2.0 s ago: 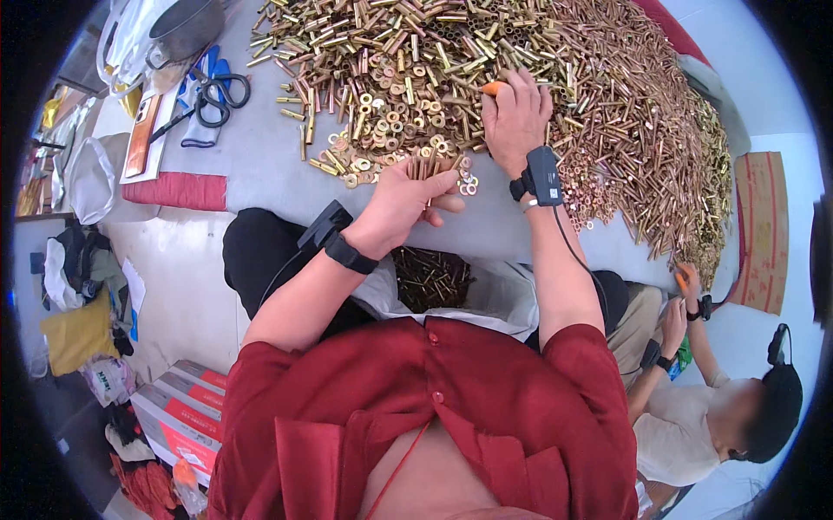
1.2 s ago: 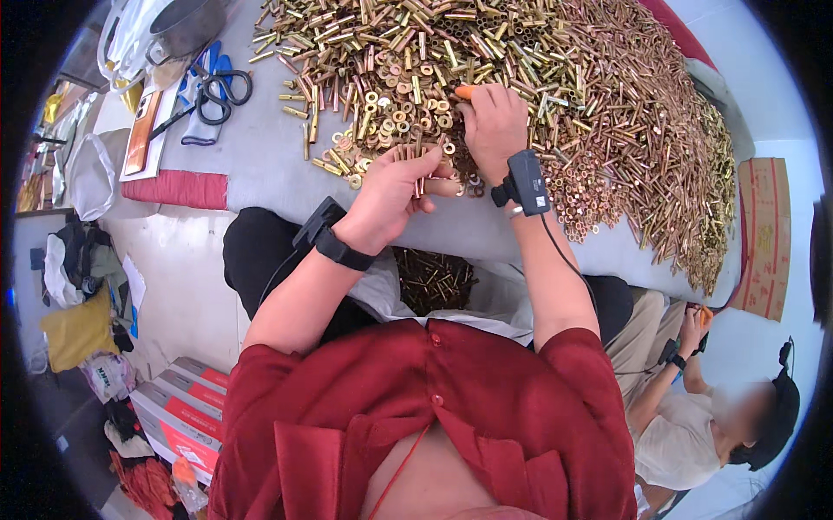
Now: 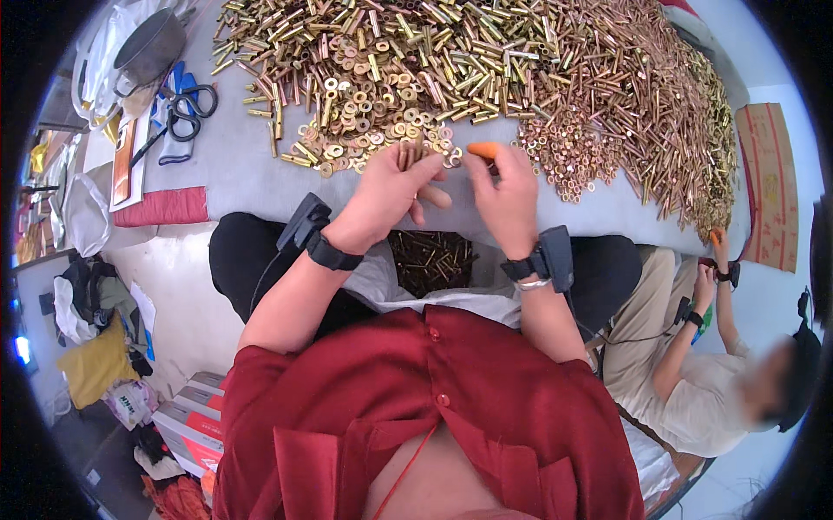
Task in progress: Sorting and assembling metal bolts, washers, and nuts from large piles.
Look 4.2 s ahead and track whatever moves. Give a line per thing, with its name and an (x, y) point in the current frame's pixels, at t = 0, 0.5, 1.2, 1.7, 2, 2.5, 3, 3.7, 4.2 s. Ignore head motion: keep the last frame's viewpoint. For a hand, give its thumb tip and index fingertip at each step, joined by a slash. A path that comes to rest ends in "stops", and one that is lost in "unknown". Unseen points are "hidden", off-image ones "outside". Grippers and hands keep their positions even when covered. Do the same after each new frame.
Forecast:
bunch of metal bolts: (411, 155) (419, 165) (427, 164) (433, 175) (437, 178) (432, 168) (422, 157) (427, 162) (427, 175)
brass-colored metal sleeve: hidden hidden hidden hidden hidden hidden hidden (486, 129) (447, 164)
left hand: (441, 161)/(441, 166) (445, 173)/(445, 175) (448, 172)/(447, 170) (454, 186)/(449, 178) (454, 181)/(449, 173) (457, 174)/(454, 170) (448, 162)/(453, 164) (447, 165)/(454, 166) (454, 182)/(452, 182)
right hand: (468, 163)/(473, 154) (467, 163)/(469, 164) (511, 172)/(528, 171) (477, 180)/(474, 166) (473, 168)/(482, 168) (481, 160)/(467, 154) (530, 151)/(498, 155) (491, 138)/(494, 125) (484, 171)/(479, 159)

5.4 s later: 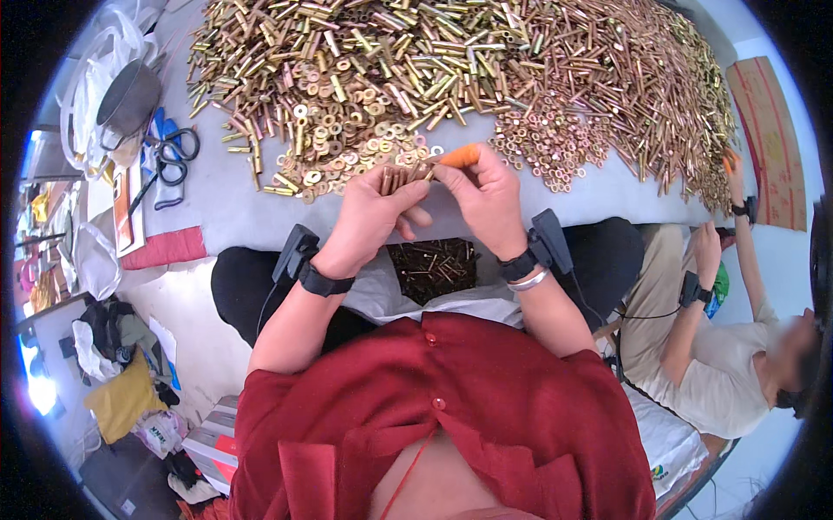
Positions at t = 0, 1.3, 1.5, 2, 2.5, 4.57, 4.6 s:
flat metal washer: (433, 165) (441, 178) (446, 183) hidden hidden hidden hidden
left hand: (423, 181)/(423, 179) (433, 186)/(431, 182) (437, 190)/(433, 184) (432, 184)/(430, 180) (434, 184)/(431, 180) (441, 194)/(444, 194) (437, 189)/(441, 190)
right hand: (441, 169)/(445, 165) (455, 178)/(454, 170) (461, 181)/(457, 165) (458, 176)/(450, 163) (449, 172)/(447, 159) (457, 172)/(449, 159) (456, 166)/(452, 153)

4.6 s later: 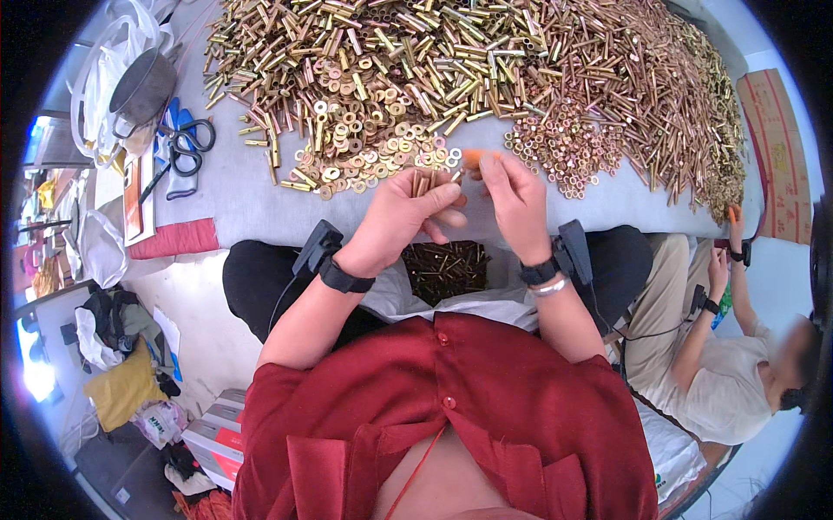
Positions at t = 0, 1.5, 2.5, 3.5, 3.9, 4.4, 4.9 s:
bunch of metal bolts: (424, 183) (416, 182) (423, 187) (446, 219) (422, 183) (427, 191) (394, 170)
small hex nut: hidden hidden (468, 172) (488, 244) hidden hidden hidden
brass-colored metal sleeve: hidden hidden hidden hidden (475, 133) (466, 183) hidden
left hand: (454, 191)/(457, 192) (444, 181)/(442, 178) (451, 187)/(452, 181) (473, 216)/(482, 216) (448, 183)/(457, 186) (455, 195)/(461, 199) (399, 148)/(408, 157)
right hand: (473, 169)/(469, 155) (512, 171)/(522, 169) (473, 167)/(475, 160) (456, 129)/(473, 118) (468, 140)/(475, 118) (476, 182)/(470, 167) (435, 159)/(450, 152)

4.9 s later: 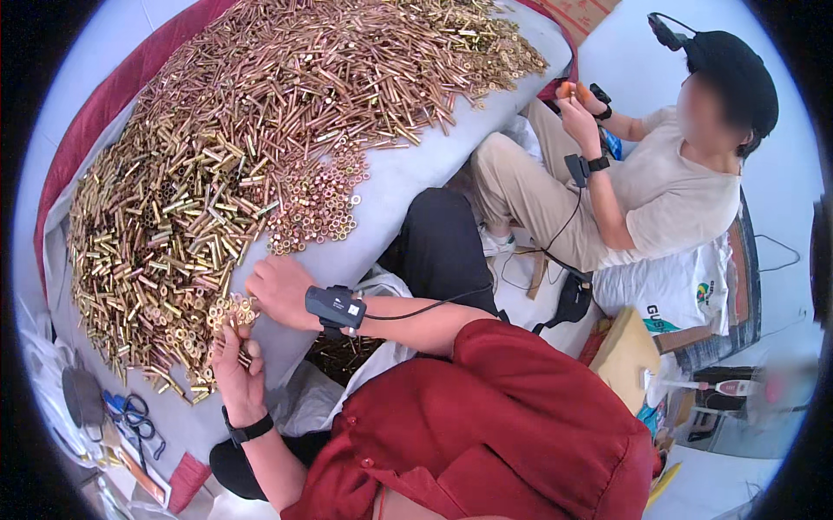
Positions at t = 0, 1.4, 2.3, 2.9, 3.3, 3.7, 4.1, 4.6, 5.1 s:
bunch of metal bolts: (234, 341) (244, 335) (257, 331) (249, 330) (247, 337) (242, 341) (258, 333) (244, 337) (234, 335)
small hex nut: hidden hidden (263, 312) (262, 305) hidden hidden hidden hidden (241, 312)
left hand: (223, 326)/(234, 324) (251, 321)/(257, 318) (267, 319)/(264, 315) (259, 317)/(259, 314) (262, 326)/(257, 322) (257, 329)/(255, 326) (266, 316)/(263, 315) (253, 321)/(259, 318) (238, 322)/(254, 317)
right hand: (254, 304)/(255, 292) (290, 262)/(296, 252) (264, 306)/(268, 298) (266, 307)/(258, 301) (264, 313)/(256, 308) (262, 317)/(251, 315) (265, 305)/(267, 295) (256, 298)/(259, 304) (278, 248)/(260, 290)

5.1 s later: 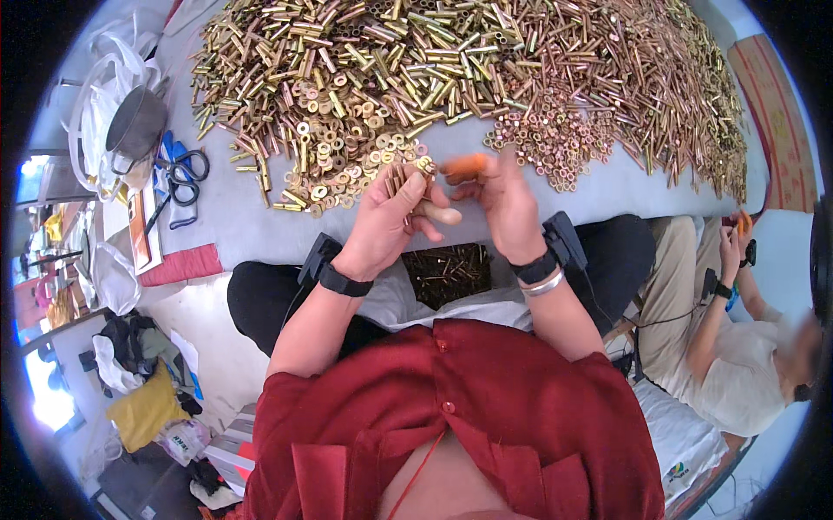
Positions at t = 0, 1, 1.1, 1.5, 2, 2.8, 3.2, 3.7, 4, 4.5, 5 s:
bunch of metal bolts: (396, 179) (416, 197) (416, 198) (420, 207) (416, 204) (412, 198) (381, 179) (407, 190) (403, 188) (404, 188) (416, 194)
flat metal washer: hidden hidden hidden hidden hidden hidden (423, 155) (439, 177) (435, 177) (438, 171) hidden
left hand: (414, 172)/(431, 181) (437, 196)/(447, 196) (439, 199)/(450, 197) (445, 212)/(453, 209) (447, 209)/(451, 207) (441, 199)/(445, 192) (407, 169)/(417, 174) (431, 182)/(436, 183) (428, 182)/(435, 185) (427, 181)/(428, 180) (436, 192)/(435, 189)
right hand: (513, 147)/(451, 162) (467, 180)/(461, 167) (462, 190)/(457, 176) (472, 191)/(466, 177) (475, 188)/(467, 179) (459, 176)/(454, 164) (434, 151)/(443, 144) (449, 176)/(451, 170) (453, 198)/(452, 180) (484, 151)/(481, 141) (458, 185)/(456, 172)

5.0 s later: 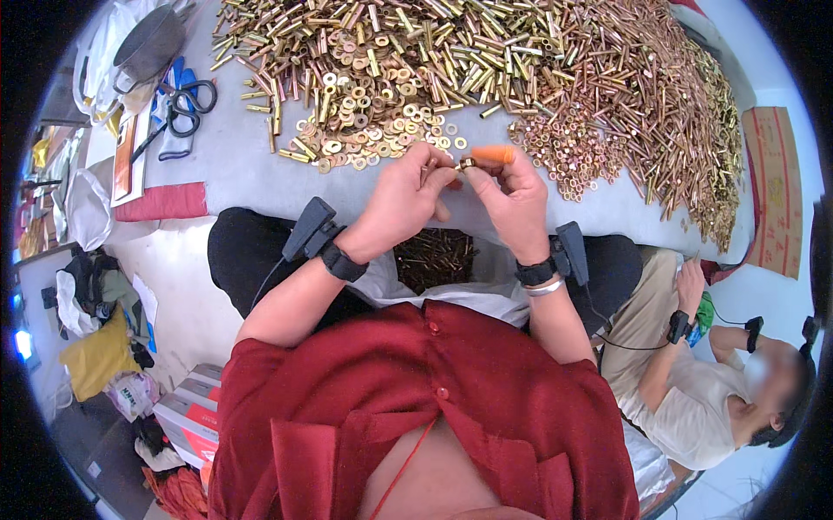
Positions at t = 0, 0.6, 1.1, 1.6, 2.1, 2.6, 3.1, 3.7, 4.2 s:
bunch of metal bolts: (428, 170) (429, 168) (427, 169) (419, 160) (428, 180) (422, 162) (433, 187) (415, 155) (422, 157)
brass-colored metal sleeve: hidden hidden hidden hidden hidden (477, 134) (456, 181) (443, 154) hidden
flat metal washer: hidden hidden hidden hidden hidden hidden hidden (462, 140) (452, 159)
left hand: (449, 172)/(447, 170) (451, 170)/(448, 165) (454, 169)/(454, 166) (450, 159)/(455, 159) (460, 186)/(474, 197) (441, 164)/(453, 169) (457, 195)/(463, 197) (441, 161)/(447, 166) (443, 166)/(450, 170)
right hand: (474, 171)/(474, 158) (464, 168)/(479, 162) (478, 159)/(469, 154) (539, 151)/(477, 149) (460, 116)/(452, 101) (487, 150)/(486, 133) (491, 177)/(483, 167) (466, 146)/(476, 142) (464, 183)/(470, 170)

